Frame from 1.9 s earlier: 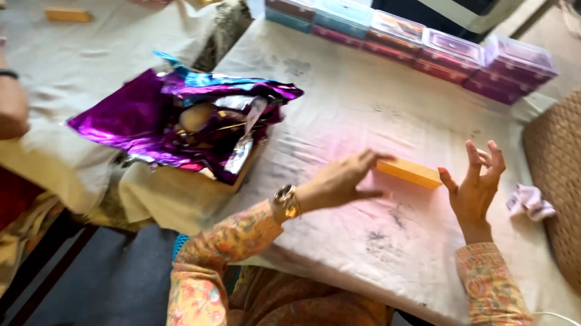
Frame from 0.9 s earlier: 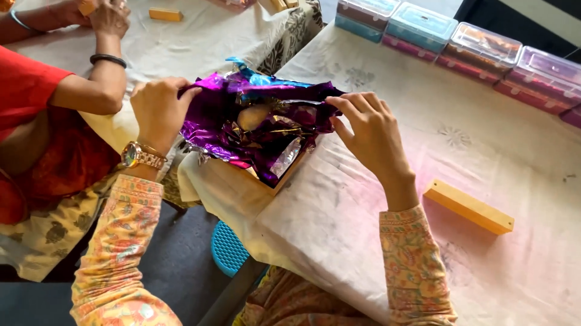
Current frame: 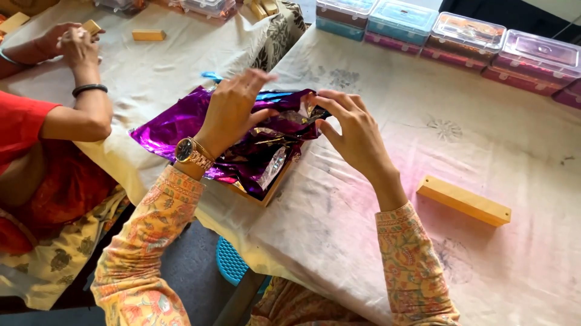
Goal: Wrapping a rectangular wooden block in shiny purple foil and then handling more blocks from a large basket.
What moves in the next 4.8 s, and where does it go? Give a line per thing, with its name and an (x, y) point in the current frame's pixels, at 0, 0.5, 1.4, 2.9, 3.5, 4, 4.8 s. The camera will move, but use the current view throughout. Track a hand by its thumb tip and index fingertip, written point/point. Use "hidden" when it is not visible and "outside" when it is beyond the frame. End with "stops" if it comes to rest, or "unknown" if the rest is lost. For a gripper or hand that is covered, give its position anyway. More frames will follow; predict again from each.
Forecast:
rectangular wooden block: (464, 200) (464, 200) (464, 200) (464, 200) (464, 200) (464, 200) (487, 223)
purple and silver foil sheet: (289, 102) (290, 104) (343, 84) (459, 155) (462, 185) (434, 194) (422, 190)
left hand: (273, 109)/(272, 74) (284, 95)/(279, 93) (314, 115)/(314, 87) (484, 128)/(456, 133) (490, 149)/(489, 133) (461, 182)/(453, 163) (438, 186)/(443, 159)
right hand: (316, 123)/(312, 97) (304, 123)/(327, 89) (381, 92)/(386, 80) (522, 161)/(545, 147) (498, 169)/(505, 148) (477, 191)/(483, 182) (490, 244)/(478, 208)

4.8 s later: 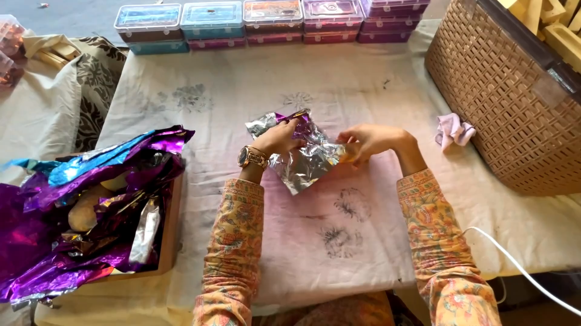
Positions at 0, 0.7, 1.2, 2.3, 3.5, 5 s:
rectangular wooden block: (348, 152) (341, 146) (304, 151) (306, 166) (307, 163) (307, 154)
purple and silver foil sheet: (301, 152) (296, 149) (296, 142) (305, 143) (295, 141) (295, 130)
left hand: (305, 142)/(298, 119) (298, 143)/(294, 122) (303, 147)/(301, 121) (314, 133)/(315, 117) (297, 173)/(299, 151) (307, 178)/(302, 138)
right hand: (357, 167)/(337, 144) (358, 154)/(349, 138) (328, 162)/(314, 141) (327, 175)/(316, 157) (323, 171)/(313, 153) (312, 147)/(310, 130)

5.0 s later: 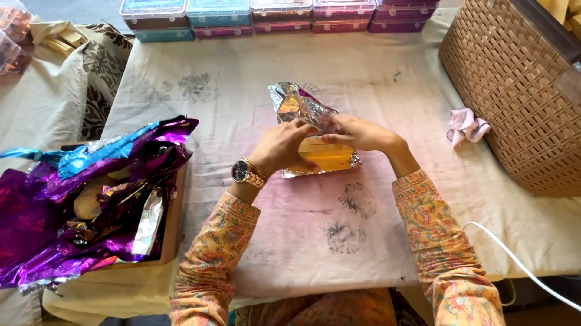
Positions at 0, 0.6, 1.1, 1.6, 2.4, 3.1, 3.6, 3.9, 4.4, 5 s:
purple and silver foil sheet: (307, 122) (310, 121) (308, 117) (310, 119) (317, 129) stops
left hand: (317, 172)/(313, 131) (304, 162)/(300, 142) (308, 164)/(315, 139) (308, 155)/(307, 137) (305, 143)/(303, 145) (312, 156)/(315, 141) (312, 155)/(315, 138) (313, 153)/(316, 139) (313, 152)/(312, 127) (313, 157)/(313, 132)
right hand: (324, 140)/(321, 122) (339, 158)/(327, 138) (334, 159)/(329, 138) (335, 155)/(330, 138) (335, 144)/(335, 140) (334, 142)/(337, 140) (335, 141)/(338, 139) (335, 140)/(332, 132) (332, 154)/(325, 141) (335, 151)/(327, 141)

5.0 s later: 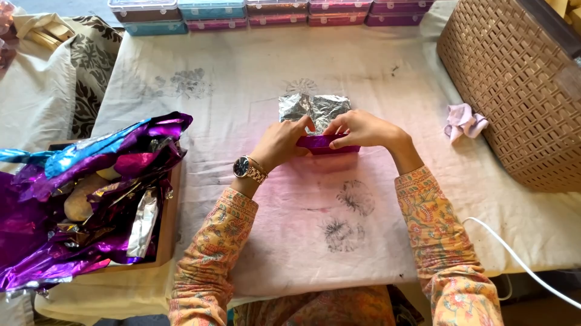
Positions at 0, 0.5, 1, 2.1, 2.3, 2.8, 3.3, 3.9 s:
left hand: (310, 153)/(310, 127) (310, 153)/(308, 127) (309, 149)/(308, 140) (304, 153)/(303, 140) (303, 153)/(303, 137) (320, 149)/(314, 102) (306, 121)/(300, 121) (306, 141)/(307, 126)
right hand: (333, 146)/(325, 136) (334, 150)/(327, 136) (334, 148)/(326, 135) (335, 153)/(329, 134) (336, 152)/(329, 133) (332, 153)/(331, 140) (336, 154)/(329, 136) (337, 153)/(337, 138)

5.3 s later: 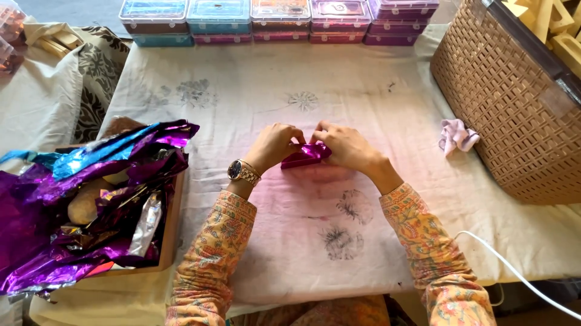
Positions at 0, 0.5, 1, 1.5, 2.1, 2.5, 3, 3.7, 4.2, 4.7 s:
purple and silver foil sheet: (309, 154) (310, 152) (317, 149) (317, 149) (324, 147) (319, 132) (316, 121) (284, 124) (275, 118) (275, 118)
left hand: (300, 147)/(303, 143) (306, 150)/(304, 144) (307, 147)/(303, 144) (306, 144)/(306, 142) (314, 151)/(308, 140) (297, 132)/(310, 121) (297, 127)/(310, 111) (279, 131)/(268, 128) (264, 119)/(260, 126) (265, 89)/(265, 80)
right hand: (322, 157)/(314, 144) (324, 151)/(316, 144) (333, 144)/(331, 137) (335, 147)/(329, 138) (334, 144)/(330, 139) (340, 142)/(340, 126) (358, 121)/(358, 115) (364, 107)/(363, 103) (364, 108)/(362, 105) (420, 100)/(428, 88)

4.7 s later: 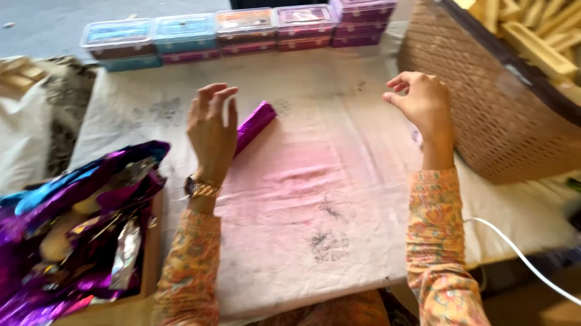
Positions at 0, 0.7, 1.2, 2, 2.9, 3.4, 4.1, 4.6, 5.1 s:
small pink cloth: (418, 137) (409, 133) (328, 137) (328, 152) (317, 159) (328, 151) (329, 145) stops
slotted wooden block: hidden (531, 43) (531, 43) (531, 43) (575, 24) outside outside hidden hidden
left hand: (233, 101)/(232, 92) (284, 130)/(283, 110) (306, 144)/(306, 132) (315, 178)/(319, 169) (307, 183)/(312, 174) (317, 179)/(322, 167) (319, 174)/(323, 165) stops
right hand: (384, 97)/(390, 85) (400, 132)/(401, 128) (332, 115)/(328, 105) outside (567, 60)/(571, 5) outside (578, 10)/outside (476, 46)/(492, 22) (495, 45)/(500, 33)

